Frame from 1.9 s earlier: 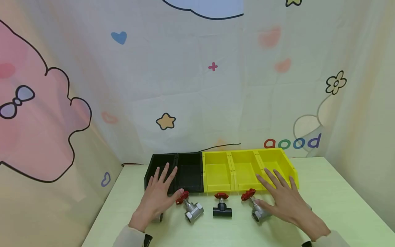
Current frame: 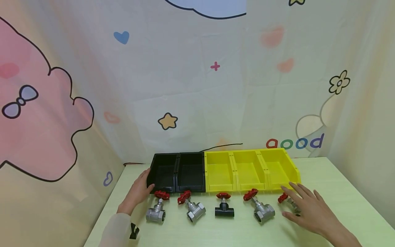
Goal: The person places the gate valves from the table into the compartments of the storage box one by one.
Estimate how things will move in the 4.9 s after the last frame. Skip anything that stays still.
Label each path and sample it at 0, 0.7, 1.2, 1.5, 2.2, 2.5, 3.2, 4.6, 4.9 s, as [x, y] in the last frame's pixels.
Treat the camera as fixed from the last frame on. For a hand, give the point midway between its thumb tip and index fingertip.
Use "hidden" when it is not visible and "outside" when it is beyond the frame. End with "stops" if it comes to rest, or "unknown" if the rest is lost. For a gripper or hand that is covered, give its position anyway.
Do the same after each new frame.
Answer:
silver gate valve with red handwheel: [293, 206] [293, 206] [295, 206] [295, 207] [295, 206] [295, 206] [295, 206] [295, 194] [295, 188]
right hand: [278, 196] [285, 205] [291, 211] [292, 213] [294, 211] [295, 212] [294, 212] [293, 203] [292, 198]

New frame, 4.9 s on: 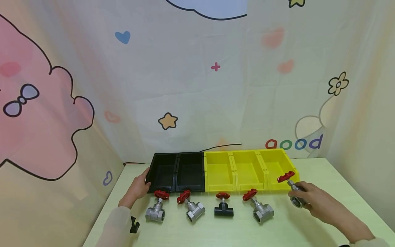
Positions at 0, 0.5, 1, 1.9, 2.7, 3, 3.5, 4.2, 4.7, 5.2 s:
silver gate valve with red handwheel: [294, 189] [293, 182] [291, 175] [284, 165] [279, 163] [279, 163] [278, 165] [276, 167] stops
right hand: [291, 198] [289, 191] [286, 183] [279, 173] [273, 169] [272, 169] [271, 170] [269, 172] stops

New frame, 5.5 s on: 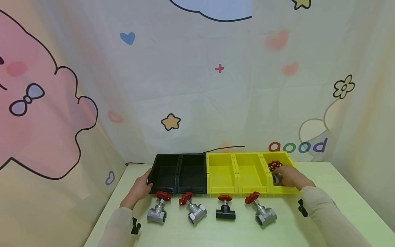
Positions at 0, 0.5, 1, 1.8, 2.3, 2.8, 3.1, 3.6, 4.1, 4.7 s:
right hand: [272, 176] [272, 175] [272, 174] [272, 168] [274, 167] [273, 170] [272, 172] [269, 181] [265, 191] [258, 204]

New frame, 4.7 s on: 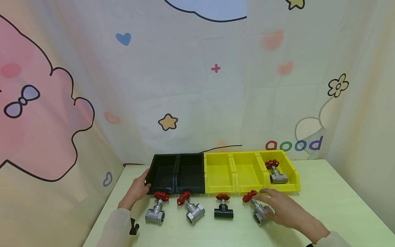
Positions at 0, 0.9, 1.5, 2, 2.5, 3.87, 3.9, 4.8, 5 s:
silver gate valve with red handwheel: [259, 208] [258, 207] [258, 207] [258, 207] [257, 207] [258, 195] [258, 194] [257, 176] [256, 172]
right hand: [256, 202] [255, 214] [255, 213] [255, 213] [253, 213] [255, 202] [255, 201] [252, 182] [251, 179]

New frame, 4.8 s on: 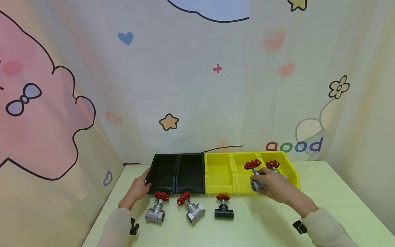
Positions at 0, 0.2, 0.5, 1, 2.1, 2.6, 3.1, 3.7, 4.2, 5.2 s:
silver gate valve with red handwheel: [257, 176] [257, 173] [253, 169] [250, 165] [249, 168] [248, 170] [247, 173] stops
right hand: [253, 183] [252, 179] [249, 175] [245, 170] [243, 171] [241, 173] [241, 174] [242, 175] [242, 175] [242, 170]

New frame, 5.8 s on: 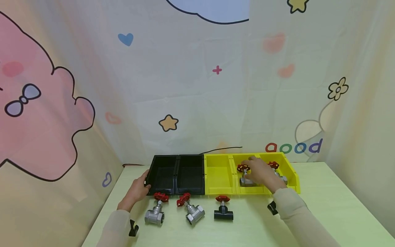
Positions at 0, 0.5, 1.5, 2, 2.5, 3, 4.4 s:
right hand: [241, 167] [241, 166] [234, 176] [230, 184] [226, 192] [224, 200] [222, 211]

